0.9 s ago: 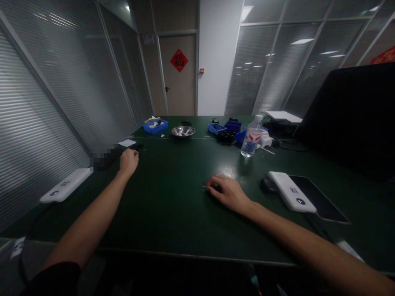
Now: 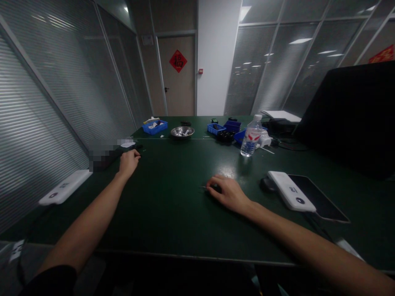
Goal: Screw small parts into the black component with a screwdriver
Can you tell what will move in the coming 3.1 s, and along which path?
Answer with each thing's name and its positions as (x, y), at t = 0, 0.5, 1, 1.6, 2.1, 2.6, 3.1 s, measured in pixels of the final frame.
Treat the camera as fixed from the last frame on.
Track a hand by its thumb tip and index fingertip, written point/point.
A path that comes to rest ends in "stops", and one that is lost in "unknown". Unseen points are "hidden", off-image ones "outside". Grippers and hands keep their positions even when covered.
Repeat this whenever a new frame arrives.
left hand: (141, 157)/(142, 156) (197, 191)/(197, 188) (198, 192)/(201, 188) (200, 195)/(204, 191) (200, 196)/(206, 181) (204, 195)/(207, 190) (199, 198)/(204, 193)

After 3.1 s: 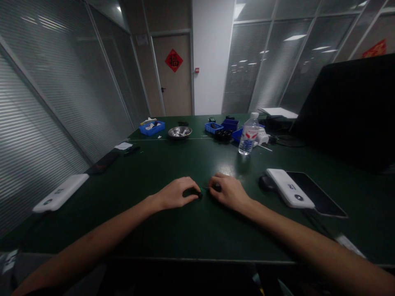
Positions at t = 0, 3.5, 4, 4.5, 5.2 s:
small dark-handled screwdriver: (215, 187) hidden hidden (202, 260) (214, 192)
small black plastic component: (194, 193) (142, 163) (143, 162) (142, 163) (197, 189)
left hand: (197, 199)/(202, 194) (144, 164)/(148, 162) (144, 163)/(148, 162) (143, 164)/(148, 162) (200, 193)/(205, 182)

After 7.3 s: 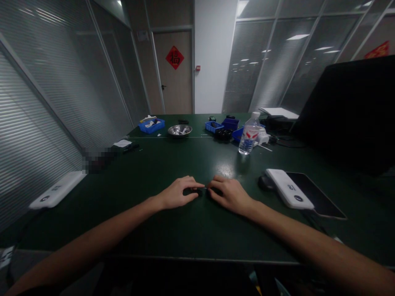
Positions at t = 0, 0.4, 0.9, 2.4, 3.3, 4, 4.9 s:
small dark-handled screwdriver: (215, 191) (219, 188) (221, 184) stops
small black plastic component: (196, 191) (194, 191) (198, 191) (128, 162) (128, 161) hidden hidden
left hand: (198, 196)/(206, 187) (196, 197)/(204, 189) (204, 196)/(207, 191) (130, 161)/(133, 160) (130, 161)/(131, 159) (128, 161)/(132, 159) (132, 162)/(132, 161)
right hand: (211, 192)/(208, 191) (216, 189)/(214, 187) (219, 184)/(218, 184) stops

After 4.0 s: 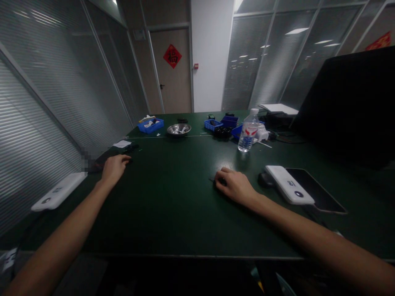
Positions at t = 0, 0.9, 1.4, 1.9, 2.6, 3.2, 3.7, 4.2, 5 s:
small black plastic component: hidden hidden hidden hidden hidden hidden hidden (169, 165) (196, 184)
left hand: (127, 162)/(132, 159) (131, 163)/(132, 161) (131, 163)/(134, 161) (131, 162)/(135, 159) (131, 161)/(133, 159) (132, 161)/(133, 162) (132, 161)/(133, 162) (166, 165)/(168, 165) (199, 187)/(203, 183)

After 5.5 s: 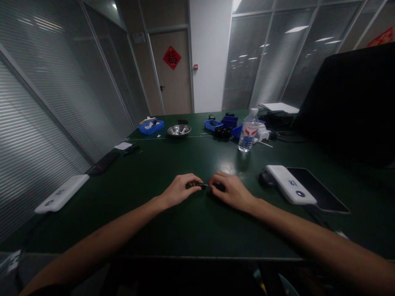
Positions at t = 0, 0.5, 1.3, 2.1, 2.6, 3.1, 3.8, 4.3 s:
small black plastic component: (198, 186) (200, 189) (200, 188) (203, 192) (203, 192) (203, 192) (196, 185) (128, 162)
left hand: (201, 189)/(204, 184) (202, 192)/(208, 188) (205, 191)/(210, 186) (200, 184)/(205, 182) (192, 181)/(197, 177) (195, 182)/(202, 176) (197, 188)/(203, 184) (130, 163)/(131, 160)

